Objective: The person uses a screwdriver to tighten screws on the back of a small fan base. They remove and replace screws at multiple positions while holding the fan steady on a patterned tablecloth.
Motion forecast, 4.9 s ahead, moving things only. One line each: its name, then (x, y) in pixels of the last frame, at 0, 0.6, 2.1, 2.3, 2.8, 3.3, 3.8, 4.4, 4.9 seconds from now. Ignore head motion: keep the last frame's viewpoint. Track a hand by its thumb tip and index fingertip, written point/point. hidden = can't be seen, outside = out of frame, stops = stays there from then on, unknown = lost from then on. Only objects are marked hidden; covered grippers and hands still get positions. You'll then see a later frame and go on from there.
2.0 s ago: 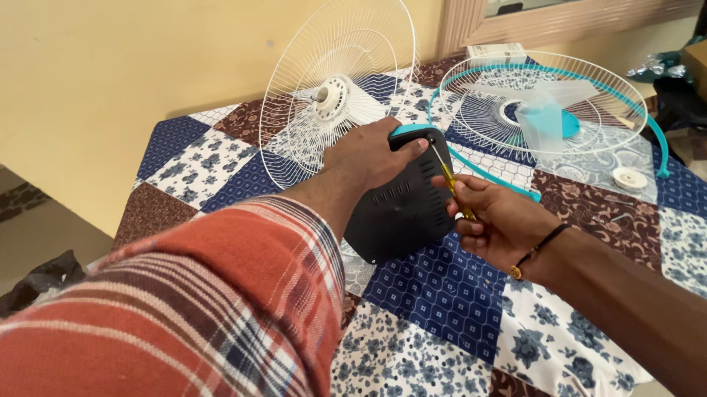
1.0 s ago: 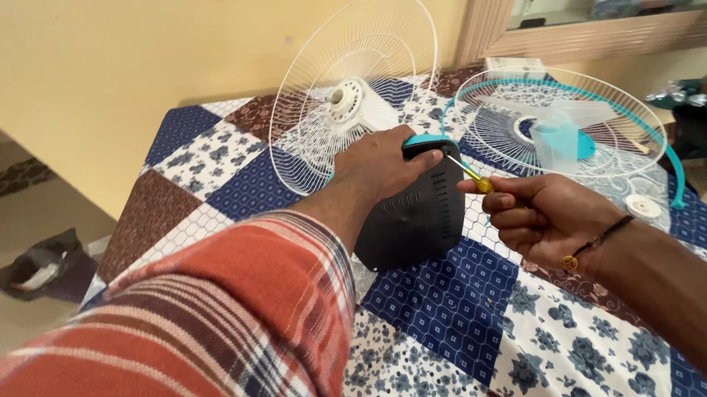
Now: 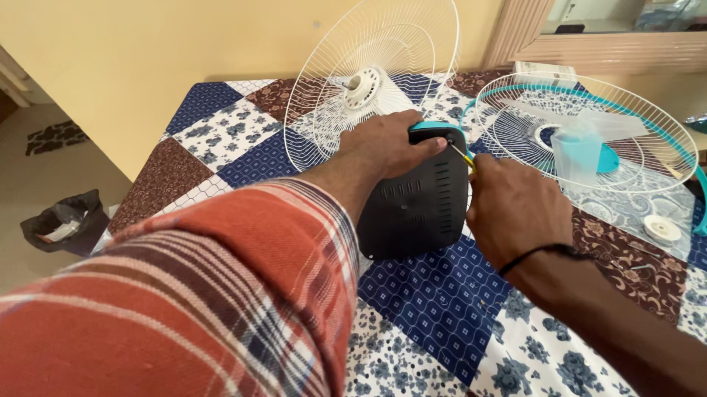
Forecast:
yellow-handled screwdriver: (470, 162) (479, 179) (470, 174) (472, 165) (485, 182) (476, 181) (471, 177) (462, 153) (478, 176)
right hand: (478, 181)/(487, 188) (487, 188)/(468, 190) (475, 177)/(457, 183) (473, 172)/(474, 170) (473, 188)/(478, 173) (480, 188)/(469, 187) (478, 179)/(458, 182) (479, 177)/(472, 163) (487, 185)/(479, 177)

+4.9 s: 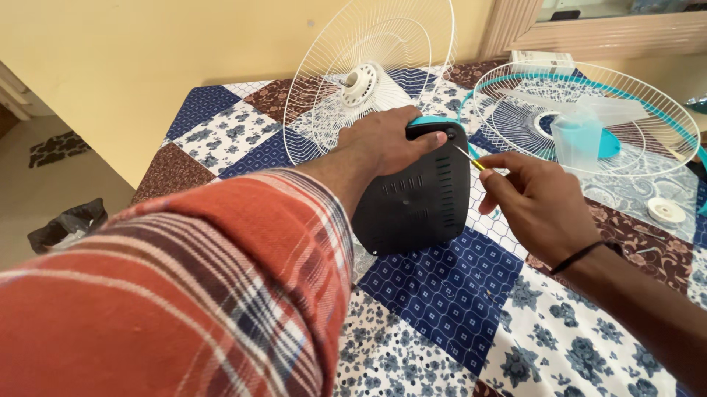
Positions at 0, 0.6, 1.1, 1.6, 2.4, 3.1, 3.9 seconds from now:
table fan with black base and white grille: (411, 189) (410, 190) (410, 189) (412, 190) (423, 201) stops
yellow-handled screwdriver: (478, 165) (474, 160) (480, 162) (493, 171) (483, 174) (479, 160) (485, 169)
right hand: (488, 175)/(480, 167) (483, 161)/(465, 164) (471, 163)/(470, 152) (484, 175)/(484, 155) (494, 171)/(469, 179) (484, 165)/(471, 171) (491, 179)/(486, 168)

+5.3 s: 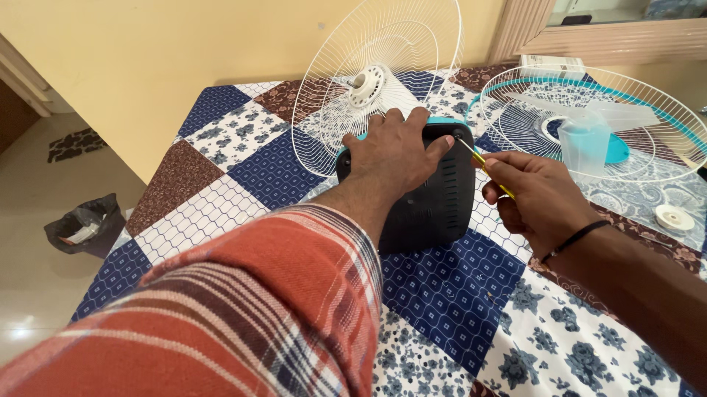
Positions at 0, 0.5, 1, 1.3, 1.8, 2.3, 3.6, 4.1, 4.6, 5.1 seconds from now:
yellow-handled screwdriver: (482, 161) (469, 146) (494, 173) (486, 169) (483, 166) (476, 152) (484, 168) (478, 154) (481, 163) (486, 171)
right hand: (489, 163)/(475, 169) (492, 167)/(479, 157) (503, 169)/(485, 178) (494, 163)/(474, 172) (491, 161)/(471, 170) (480, 158)/(474, 161) (487, 160)/(473, 168) (477, 158)/(476, 152) (489, 174)/(483, 166) (498, 159)/(473, 172)

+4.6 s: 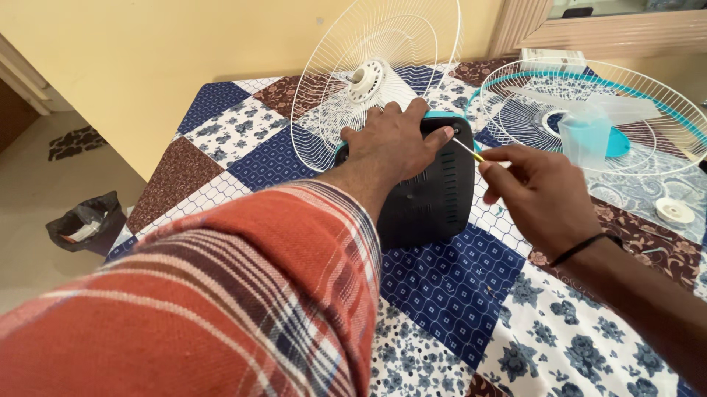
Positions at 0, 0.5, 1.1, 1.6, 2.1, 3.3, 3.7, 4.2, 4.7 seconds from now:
right hand: (488, 168)/(482, 161) (497, 154)/(471, 167) (475, 153)/(468, 161) (489, 171)/(486, 152) (497, 157)/(478, 169) (483, 170)/(485, 155) (496, 158)/(484, 166) (503, 157)/(472, 165) (498, 152)/(470, 162)

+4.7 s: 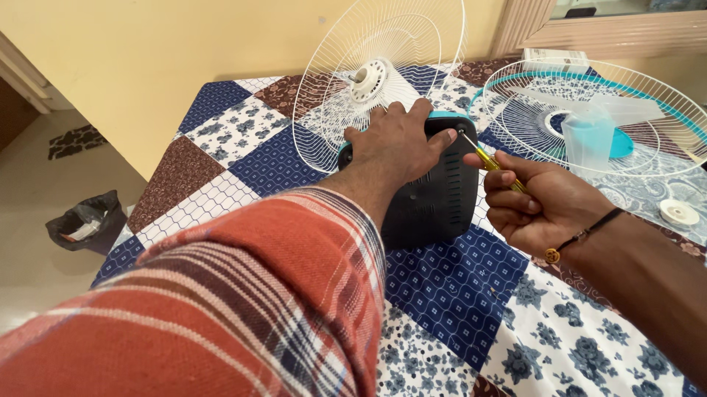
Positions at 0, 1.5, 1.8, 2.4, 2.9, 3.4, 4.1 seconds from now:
yellow-handled screwdriver: (490, 164) (490, 164) (489, 165) (494, 158) (538, 183) (564, 250) (560, 264)
left hand: (453, 136)/(425, 118) (450, 136)/(426, 119) (451, 139)/(425, 118) (446, 151)/(425, 117) (431, 161)/(421, 115) (440, 169)/(416, 106) (434, 171)/(411, 108)
right hand: (502, 152)/(473, 162) (505, 154)/(477, 168) (498, 152)/(474, 166) (476, 150)/(484, 144) (523, 189)/(527, 172) (552, 253)/(558, 249) (551, 270)/(563, 259)

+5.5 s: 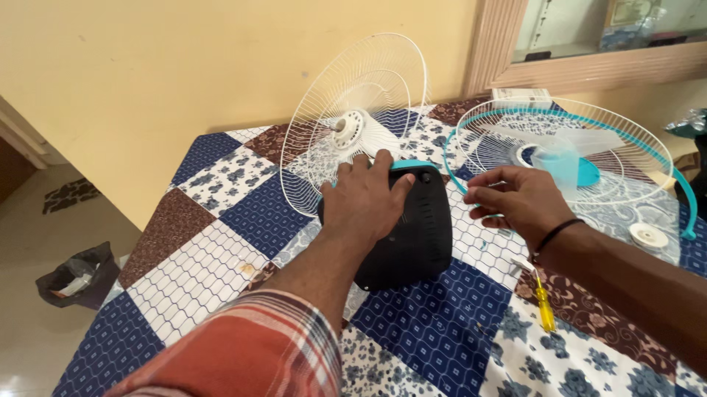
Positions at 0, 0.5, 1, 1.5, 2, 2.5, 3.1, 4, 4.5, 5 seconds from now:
table fan with black base and white grille: (405, 234) (402, 234) (401, 239) (396, 237) (411, 228) (435, 225) (413, 209) stops
small black rubber foot with screw: (425, 176) (428, 176) (431, 178) (428, 185) (465, 182) (503, 158) (529, 130) (582, 128) (585, 127) (560, 157)
left hand: (410, 178)/(384, 161) (414, 174)/(389, 159) (417, 175)/(394, 157) (414, 177)/(390, 156) (412, 178)/(387, 164) (413, 191)/(377, 157) (535, 137)/(528, 117) (575, 134)/(563, 124) (578, 128)/(570, 129) (551, 156)/(545, 156)
right hand: (473, 194)/(472, 190) (430, 188)/(442, 184) (434, 185)/(447, 183) (431, 190)/(442, 182) (473, 180)/(487, 163) (502, 154)/(501, 152) (524, 130)/(511, 137) (582, 130)/(561, 132) (584, 131)/(568, 133) (555, 155)/(545, 163)

